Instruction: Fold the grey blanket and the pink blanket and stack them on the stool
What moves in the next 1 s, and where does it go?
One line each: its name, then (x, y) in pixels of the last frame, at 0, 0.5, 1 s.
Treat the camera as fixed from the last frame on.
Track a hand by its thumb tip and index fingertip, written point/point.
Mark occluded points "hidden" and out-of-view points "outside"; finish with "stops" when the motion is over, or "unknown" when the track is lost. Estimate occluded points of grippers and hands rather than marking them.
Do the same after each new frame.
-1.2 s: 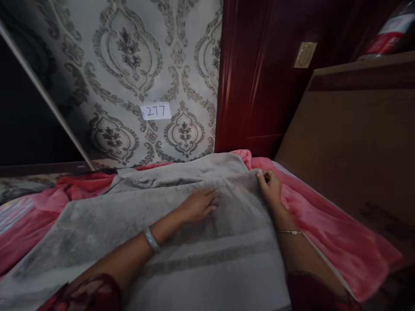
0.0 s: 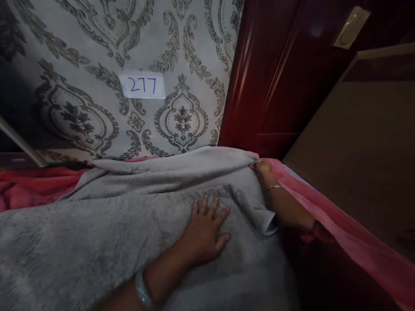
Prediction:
grey striped blanket: (149, 255) (174, 281) (176, 261)
left hand: (227, 238)/(229, 210) (227, 233)/(229, 209) (226, 229)/(228, 207)

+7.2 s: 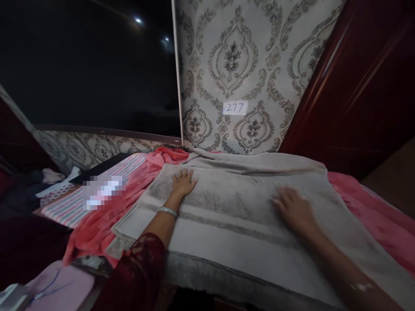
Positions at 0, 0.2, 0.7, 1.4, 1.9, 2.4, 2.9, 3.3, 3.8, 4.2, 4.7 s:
grey striped blanket: (237, 225) (238, 222) (226, 225) (217, 212) (220, 212) (230, 217) (227, 212) (230, 214) (227, 215) (236, 223) (235, 223)
left hand: (196, 180)/(192, 171) (196, 179)/(196, 171) (196, 178)/(195, 171) (196, 173)/(195, 168) (197, 172)/(196, 167) (196, 174)/(193, 174) (225, 192)/(223, 181) (223, 192)/(223, 181) (224, 193)/(223, 182) (227, 197)/(225, 187) (175, 182)/(174, 175)

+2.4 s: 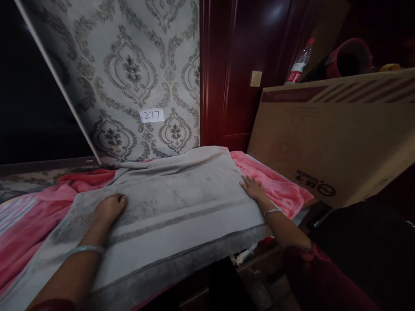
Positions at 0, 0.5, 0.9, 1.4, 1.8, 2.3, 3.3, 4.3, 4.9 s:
grey striped blanket: (172, 220) (169, 217) (172, 217) (171, 219) (181, 222) (177, 223) (178, 218) (173, 217) (173, 216)
left hand: (124, 195)/(123, 196) (162, 200)/(159, 190) (161, 200)/(159, 190) (162, 201)/(160, 191) (164, 203)/(162, 195) (97, 216)/(95, 208) (100, 212)/(98, 206) (141, 219)/(142, 205) (142, 212)/(142, 203)
right hand: (241, 183)/(242, 177) (241, 183)/(242, 177) (192, 188)/(190, 178) (229, 171)/(231, 167) (223, 172)/(226, 168) (113, 216)/(114, 203) (244, 178)/(247, 174) (247, 185)/(247, 179) (241, 195)/(239, 185)

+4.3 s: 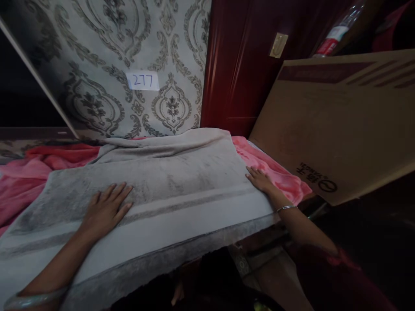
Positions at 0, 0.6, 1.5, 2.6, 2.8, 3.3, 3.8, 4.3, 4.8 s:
grey striped blanket: (165, 203) (165, 203) (173, 210) (152, 215) (139, 216) (149, 210) (152, 210) (163, 209) (168, 207)
left hand: (128, 204)/(130, 189) (129, 198)/(130, 186) (104, 225)/(99, 205) (60, 273)/(49, 251) (61, 273)/(49, 251) (62, 275)/(49, 250) (57, 270)/(48, 250) (51, 269)/(43, 249) (119, 210)/(118, 193)
right hand: (247, 174)/(247, 167) (240, 184)/(238, 174) (159, 214)/(152, 203) (123, 177)/(122, 170) (64, 234)/(44, 227) (75, 194)/(69, 187) (71, 236)/(60, 220) (147, 177)/(146, 167) (150, 198)/(145, 186)

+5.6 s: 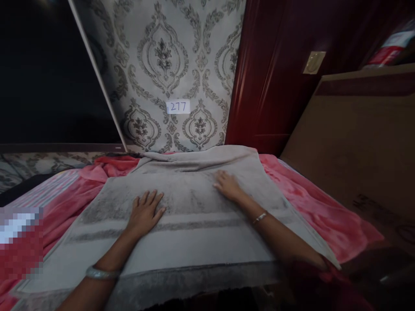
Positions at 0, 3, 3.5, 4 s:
grey striped blanket: (188, 220) (200, 225) stops
left hand: (161, 208)/(161, 195) (78, 232)/(76, 230) unknown

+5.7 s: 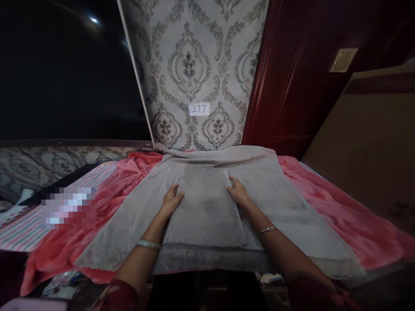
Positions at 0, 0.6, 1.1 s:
right hand: (226, 187)/(228, 177) (227, 177)/(225, 168) (229, 180)/(226, 173)

